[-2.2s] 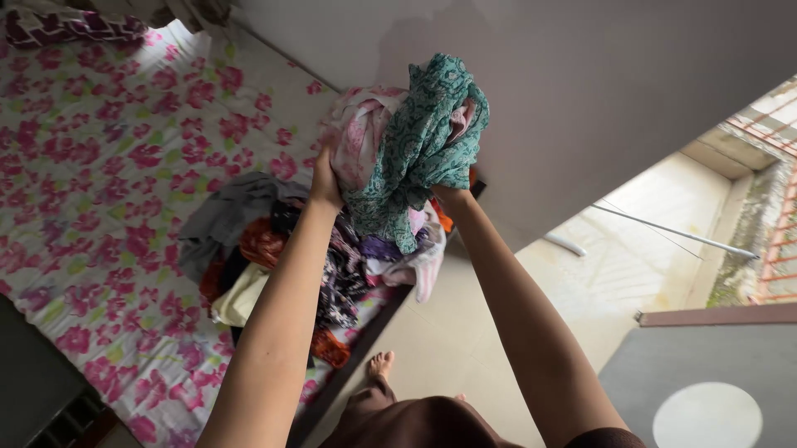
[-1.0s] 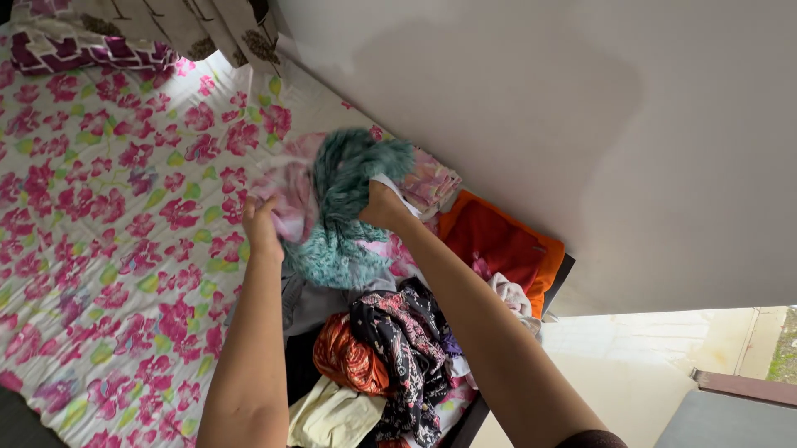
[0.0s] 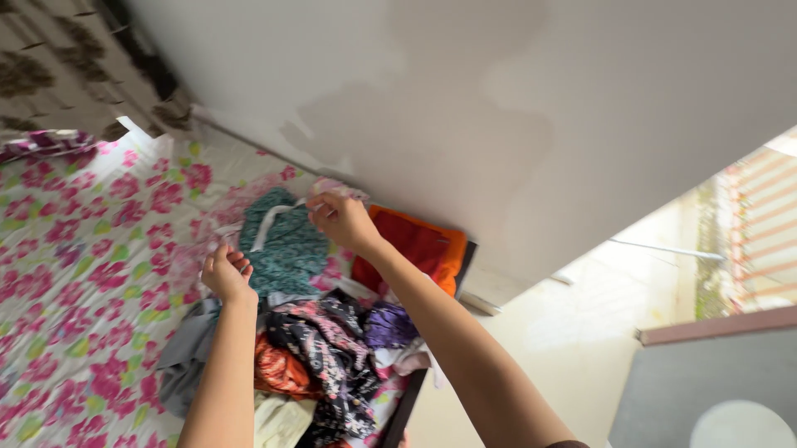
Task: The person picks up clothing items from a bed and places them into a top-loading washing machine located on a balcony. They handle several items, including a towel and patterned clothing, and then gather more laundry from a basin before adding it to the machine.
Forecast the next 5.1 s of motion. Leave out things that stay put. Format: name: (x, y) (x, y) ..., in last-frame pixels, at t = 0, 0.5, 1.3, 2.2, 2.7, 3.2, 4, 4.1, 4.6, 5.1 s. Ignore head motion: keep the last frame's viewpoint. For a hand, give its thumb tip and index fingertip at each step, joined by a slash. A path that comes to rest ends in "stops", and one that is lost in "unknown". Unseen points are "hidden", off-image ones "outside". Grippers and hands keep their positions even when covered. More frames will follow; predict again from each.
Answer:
left hand: (224, 244)/(230, 251) (466, 185)/(466, 199) outside (742, 76)/(741, 79) (702, 48)/(701, 50) (647, 30)/(646, 32) (548, 53)/(544, 57) (547, 60)/(543, 64) (540, 83)/(536, 87) (505, 118)/(502, 123)
right hand: (314, 217)/(311, 207) (577, 204)/(570, 198) outside outside outside/(790, 47) (730, 14)/(717, 21) (611, 26)/(602, 29) (608, 33)/(598, 35) (578, 68)/(566, 68) (530, 110)/(525, 103)

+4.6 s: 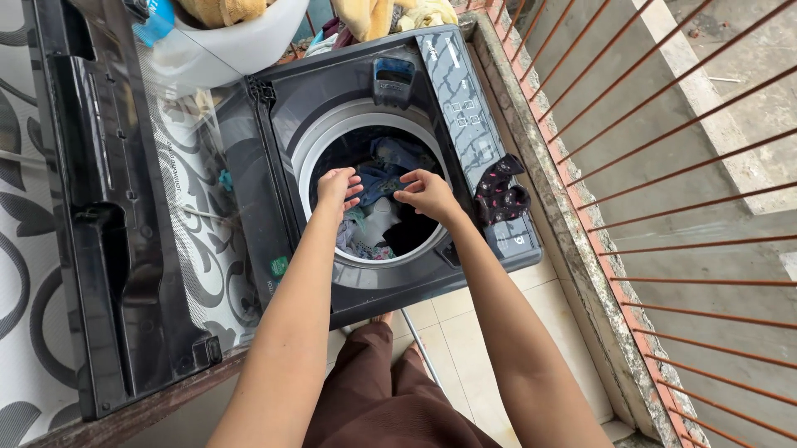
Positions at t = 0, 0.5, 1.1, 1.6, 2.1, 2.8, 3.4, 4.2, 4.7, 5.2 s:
blue floral and black clothes bundle: (389, 168) (389, 168) (387, 190) (390, 195) (385, 193) (383, 163) (419, 131) (453, 144) (508, 278) outside
left hand: (352, 169)/(353, 170) (352, 173)/(351, 176) (362, 185)/(353, 185) (369, 198)/(363, 192) (360, 193)/(369, 196) (349, 159)/(364, 158) (366, 203)/(375, 180) (410, 237)/(346, 174) (403, 245)/(422, 221) (398, 341)/(441, 336)
right hand: (396, 195)/(403, 180) (392, 190)/(412, 175) (400, 166)/(433, 161) (395, 177)/(418, 174) (391, 184)/(400, 170) (399, 165)/(399, 138) (450, 150)/(441, 125) (486, 187)/(474, 150) outside/(539, 375) outside

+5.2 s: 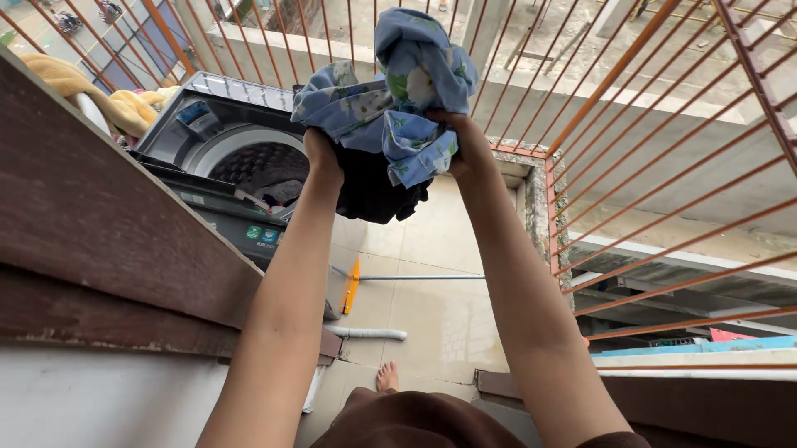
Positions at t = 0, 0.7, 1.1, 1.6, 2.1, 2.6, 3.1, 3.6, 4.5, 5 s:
blue floral and black clothes bundle: (386, 115) (408, 244) (397, 282) (386, 342) (352, 386) (208, 426) outside outside outside outside
left hand: (317, 118)/(330, 104) (329, 281)/(350, 260) (291, 352)/(314, 330) outside/(271, 426) outside outside outside outside outside outside
right hand: (434, 113)/(424, 108) (475, 322)/(476, 285) (439, 410)/(453, 358) outside outside outside outside outside outside outside

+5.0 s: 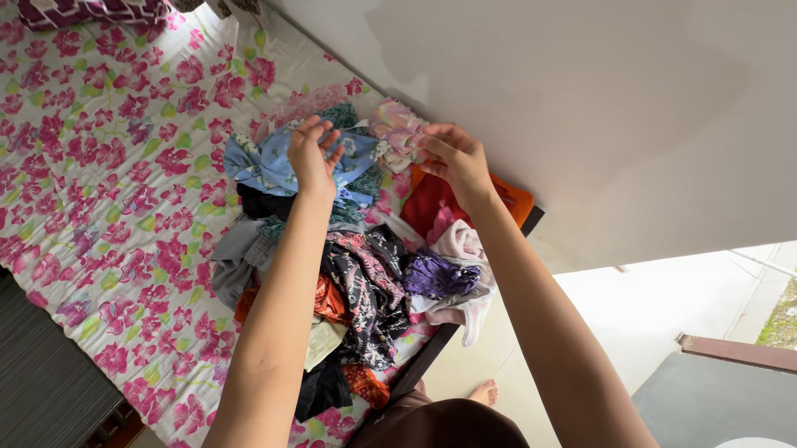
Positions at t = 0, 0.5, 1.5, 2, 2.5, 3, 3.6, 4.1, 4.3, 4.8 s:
left hand: (316, 127)/(314, 118) (508, 159)/(501, 175) outside outside outside outside outside outside outside (683, 23)/(675, 27)
right hand: (430, 140)/(428, 132) (669, 211)/(663, 228) outside outside outside outside outside outside outside outside

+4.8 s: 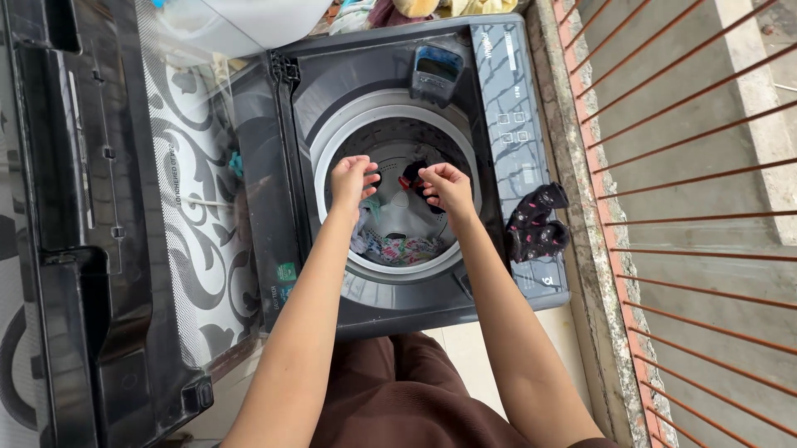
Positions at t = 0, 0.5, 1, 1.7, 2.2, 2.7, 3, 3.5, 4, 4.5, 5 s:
bunch of small lavender, mint and floral garments: (392, 236) (392, 236) (376, 213) (380, 222) (374, 192) (390, 162) (393, 169) (403, 178) (402, 177) (396, 151) (406, 137)
left hand: (367, 162)/(367, 161) (363, 210)/(366, 202) (370, 219)/(364, 201) (370, 233)/(362, 203) (372, 190)/(352, 174) (374, 169)/(353, 159) (375, 180)/(350, 167) (388, 186)/(370, 166) (384, 186)/(368, 164) (384, 186)/(377, 154) (383, 171)/(391, 134)
right hand: (421, 172)/(427, 177) (384, 202)/(389, 199) (403, 242)/(402, 229) (398, 260)/(399, 251) (371, 231)/(381, 232) (420, 158)/(425, 159) (425, 171)/(440, 157) (416, 182)/(426, 180) (428, 188)/(447, 176) (412, 170)/(420, 155) (424, 164)/(433, 137)

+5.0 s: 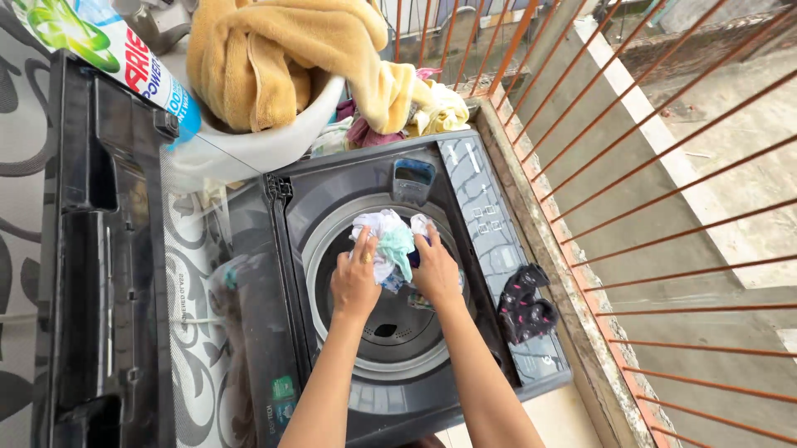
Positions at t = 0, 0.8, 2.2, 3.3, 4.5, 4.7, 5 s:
bunch of small lavender, mint and floral garments: (392, 244) (532, 372) outside outside outside outside outside
left hand: (370, 273)/(375, 239) (474, 369)/(527, 354) outside outside outside outside outside
right hand: (409, 262)/(415, 237) (547, 404)/(580, 373) outside outside outside outside outside

